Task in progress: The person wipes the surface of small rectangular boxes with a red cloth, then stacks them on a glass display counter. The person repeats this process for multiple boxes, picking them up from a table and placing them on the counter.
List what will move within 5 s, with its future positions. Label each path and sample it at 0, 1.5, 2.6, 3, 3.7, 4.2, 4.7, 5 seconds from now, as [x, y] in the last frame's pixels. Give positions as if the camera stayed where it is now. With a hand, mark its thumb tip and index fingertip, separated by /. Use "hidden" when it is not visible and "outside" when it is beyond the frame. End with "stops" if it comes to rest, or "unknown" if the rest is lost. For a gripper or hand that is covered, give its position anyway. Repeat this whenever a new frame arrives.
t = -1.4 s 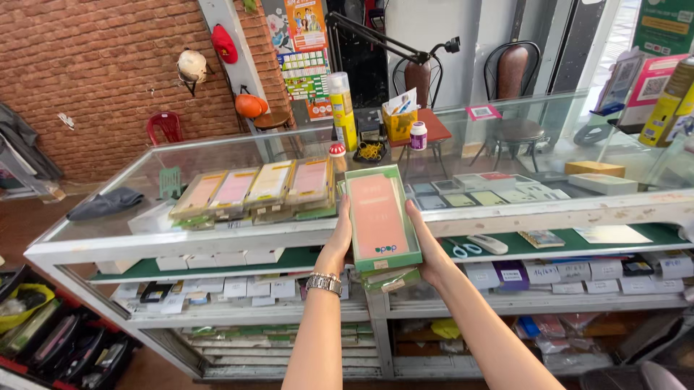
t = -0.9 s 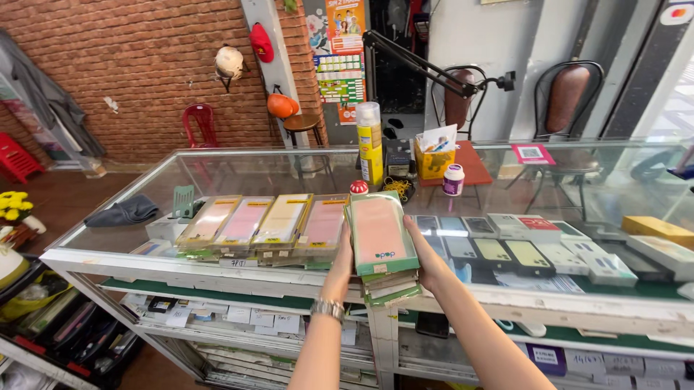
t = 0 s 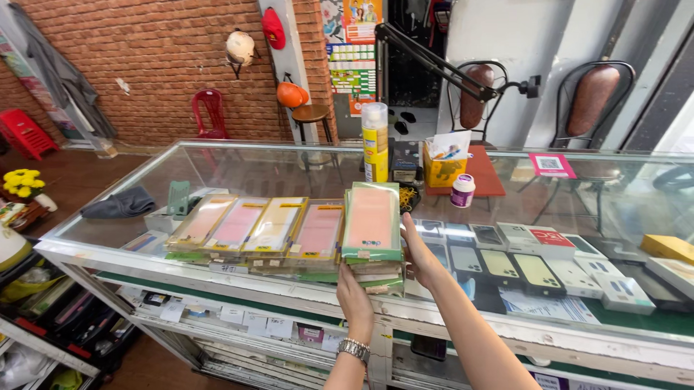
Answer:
left hand: [343, 266]/[346, 257] outside outside outside outside outside outside outside
right hand: [408, 219]/[399, 228] outside outside outside outside outside outside outside

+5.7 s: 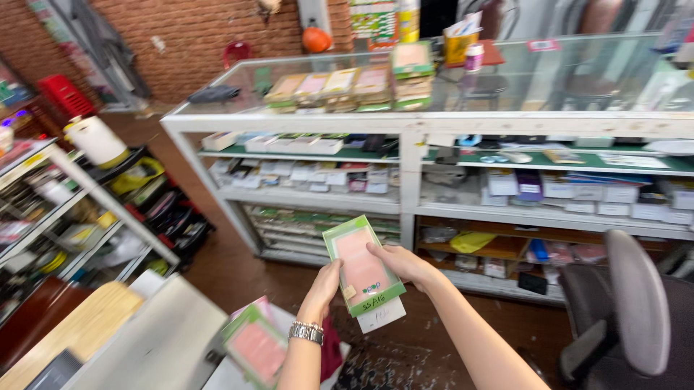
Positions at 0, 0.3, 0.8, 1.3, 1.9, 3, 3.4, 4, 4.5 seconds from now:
short stack of green boxes with pink cases and paper label: [362, 265] [438, 226] [479, 117] [461, 88] [446, 73] [440, 71] hidden hidden hidden
dark red cloth: [331, 349] [331, 349] [331, 349] [331, 349] [331, 349] [331, 349] [331, 349] [331, 349] [317, 325]
left hand: [340, 259]/[351, 260] [416, 209]/[416, 221] [450, 116]/[460, 125] [437, 90]/[446, 93] [429, 92]/[431, 100] [332, 179]/[338, 177] [260, 262]/[263, 258] [163, 359]/[202, 314] [215, 329]/[238, 316]
right hand: [370, 246]/[370, 257] [460, 216]/[448, 223] [499, 118]/[489, 130] [475, 85]/[468, 97] [456, 79]/[452, 83] [350, 167]/[346, 172] [285, 244]/[281, 249] [288, 290]/[293, 289] [325, 317]/[330, 294]

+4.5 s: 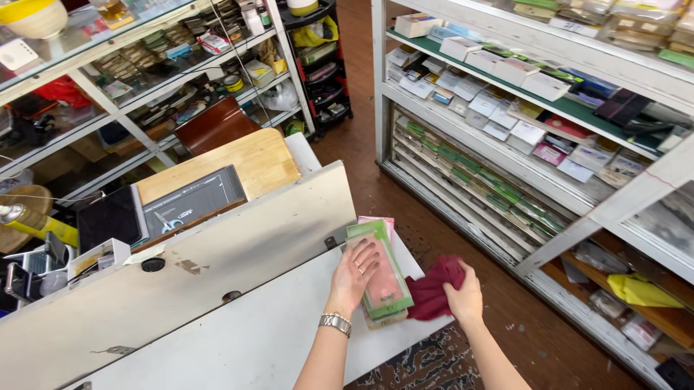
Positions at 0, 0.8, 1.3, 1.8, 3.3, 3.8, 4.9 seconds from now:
green box with pink phone case: [380, 271] [380, 271] [380, 271] [379, 266] [410, 267] [403, 262] [427, 306]
dark red cloth: [436, 288] [425, 278] [443, 272] [415, 294] [445, 262] [419, 263] [448, 261]
left hand: [349, 243]/[369, 239] [401, 274]/[428, 265] [351, 277]/[357, 278] [367, 264]/[370, 261] [404, 277]/[399, 265] [408, 286]/[406, 266] [409, 297]/[413, 275]
right hand: [445, 284]/[460, 264] [418, 292]/[431, 266] [448, 252]/[455, 243] [410, 256]/[408, 246] [456, 270]/[460, 257] [412, 287]/[406, 262] [412, 262]/[416, 238]

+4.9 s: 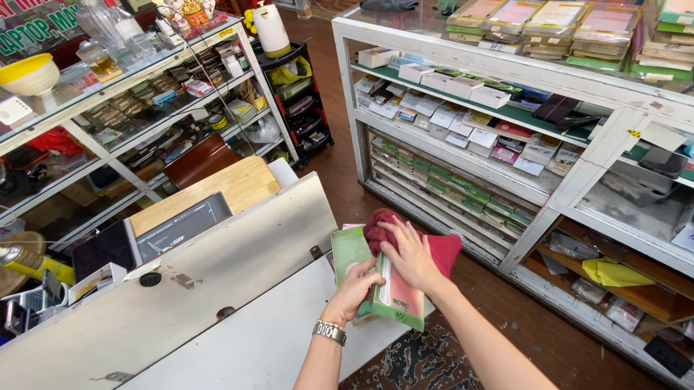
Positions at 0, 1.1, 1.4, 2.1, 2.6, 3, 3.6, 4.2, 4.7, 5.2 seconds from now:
green box with pink phone case: [399, 287] [375, 276] [370, 252] [396, 263] [381, 249] [379, 238] [391, 260] [413, 266] [418, 278] [411, 270]
dark red cloth: [412, 243] [384, 271] [429, 253] [414, 256] [425, 291] [409, 284] [395, 258] [439, 260] [451, 269] [464, 260]
left hand: [381, 279]/[387, 262] [367, 267]/[370, 258] [364, 264]/[364, 252] [387, 270]/[387, 255] [371, 255]/[372, 243] [378, 256]/[375, 249] [386, 280]/[389, 263] [397, 280]/[401, 263] [397, 273]/[395, 257] [384, 265]/[383, 259]
right hand: [382, 246]/[384, 226] [396, 269]/[398, 253] [443, 236]/[440, 233] [411, 237]/[409, 226] [423, 254]/[418, 243] [414, 252]/[417, 243] [400, 247]/[401, 240] [450, 225]/[448, 223] [466, 237]/[458, 234] [485, 237]/[470, 233]

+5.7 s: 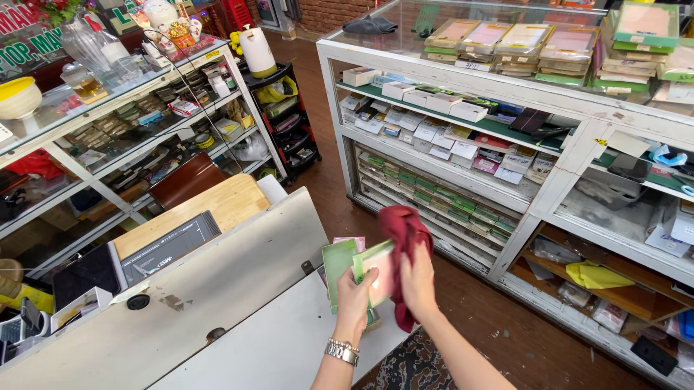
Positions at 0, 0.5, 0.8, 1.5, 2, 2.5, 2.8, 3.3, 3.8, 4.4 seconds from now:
green box with pink phone case: [382, 271] [394, 265] [391, 293] [343, 278] [328, 296] [306, 322] stops
green box with round white logo: [338, 269] [338, 269] [338, 269] [338, 269] [338, 269] [338, 269] [338, 269] [341, 261] [372, 245] [400, 255]
dark red cloth: [406, 249] [419, 284] [420, 284] [401, 285] [416, 285] [404, 293] [398, 295] [392, 293] [417, 277] [439, 270]
left hand: [375, 270]/[373, 261] [358, 267]/[369, 262] [379, 266]/[380, 261] [328, 272]/[323, 272] [308, 287]/[307, 288] [294, 309]/[286, 297] [304, 293]/[292, 286] [336, 279]/[337, 277] [358, 267]/[363, 261] [400, 279]/[390, 273]
right hand: [405, 255]/[413, 240] [418, 254]/[414, 253] [410, 253]/[399, 258] [388, 274]/[383, 263] [415, 249]/[415, 249] [397, 264]/[397, 266] [388, 269]/[389, 272] [377, 271]/[377, 271] [411, 258]/[409, 251] [441, 277]/[446, 257]

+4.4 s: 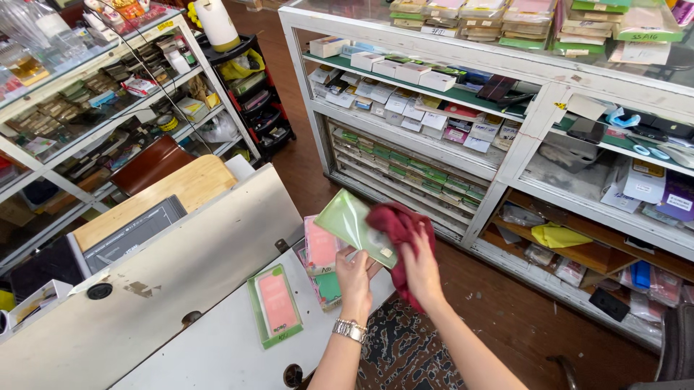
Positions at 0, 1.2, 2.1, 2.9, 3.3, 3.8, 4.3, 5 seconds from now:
green box with round white logo: [358, 226] [350, 217] [337, 201] [334, 201] [344, 195] [349, 210] [357, 217] [363, 260]
dark red cloth: [403, 241] [405, 265] [430, 247] [395, 264] [403, 260] [457, 226] [389, 242] [352, 207]
left hand: [366, 251]/[357, 246] [355, 245]/[348, 237] [336, 229]/[337, 213] [339, 234]/[329, 213] [354, 231]/[344, 207] [349, 237]/[344, 219] [359, 246]/[357, 229] [362, 247]/[361, 233]
right hand: [405, 247]/[410, 228] [415, 246]/[397, 240] [447, 235]/[426, 229] [383, 263]/[371, 259] [404, 239]/[401, 231] [455, 217]/[440, 212] [402, 226]/[401, 226] [353, 239]/[358, 219]

